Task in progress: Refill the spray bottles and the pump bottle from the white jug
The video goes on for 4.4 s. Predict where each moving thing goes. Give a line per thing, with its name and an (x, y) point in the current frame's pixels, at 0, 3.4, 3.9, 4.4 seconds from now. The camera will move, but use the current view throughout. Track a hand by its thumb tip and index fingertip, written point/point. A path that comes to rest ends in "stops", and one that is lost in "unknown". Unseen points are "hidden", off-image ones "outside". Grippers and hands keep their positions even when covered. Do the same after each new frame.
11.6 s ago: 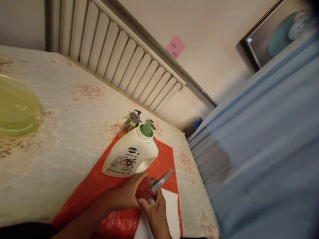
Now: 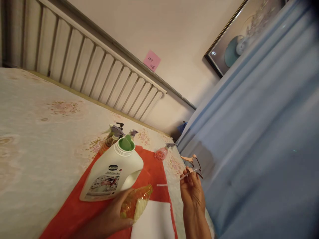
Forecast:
yellow ribbed spray bottle: (136, 203) hidden (126, 201) (127, 199)
grey trigger spray head with tube: (195, 167) (137, 184) stops
white jug with green spout: (112, 173) (186, 188) (187, 215) (183, 218)
right hand: (191, 170)/(192, 170) (196, 183)/(198, 180) (196, 214)/(194, 202) (195, 220)/(182, 198)

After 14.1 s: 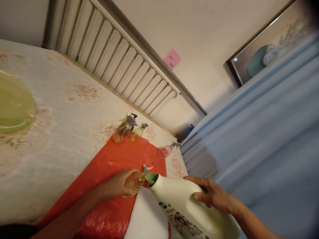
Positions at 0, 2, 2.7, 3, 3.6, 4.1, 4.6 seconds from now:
grey trigger spray head with tube: (146, 170) (146, 170) (146, 170) (146, 170) (146, 170) (148, 170) (157, 164)
white jug with green spout: (184, 206) (183, 206) (179, 180) (157, 149) (127, 148) (124, 150) (124, 150)
left hand: (133, 193)/(141, 175) (135, 193)/(141, 176) (129, 199)/(138, 169) (131, 200)/(141, 173) (130, 198)/(139, 176) unknown
right hand: (192, 196)/(182, 182) (192, 200)/(182, 184) (191, 176)/(189, 172) (171, 152)/(170, 145) (143, 150)/(144, 142) (150, 169)/(149, 162) (159, 171)/(156, 171)

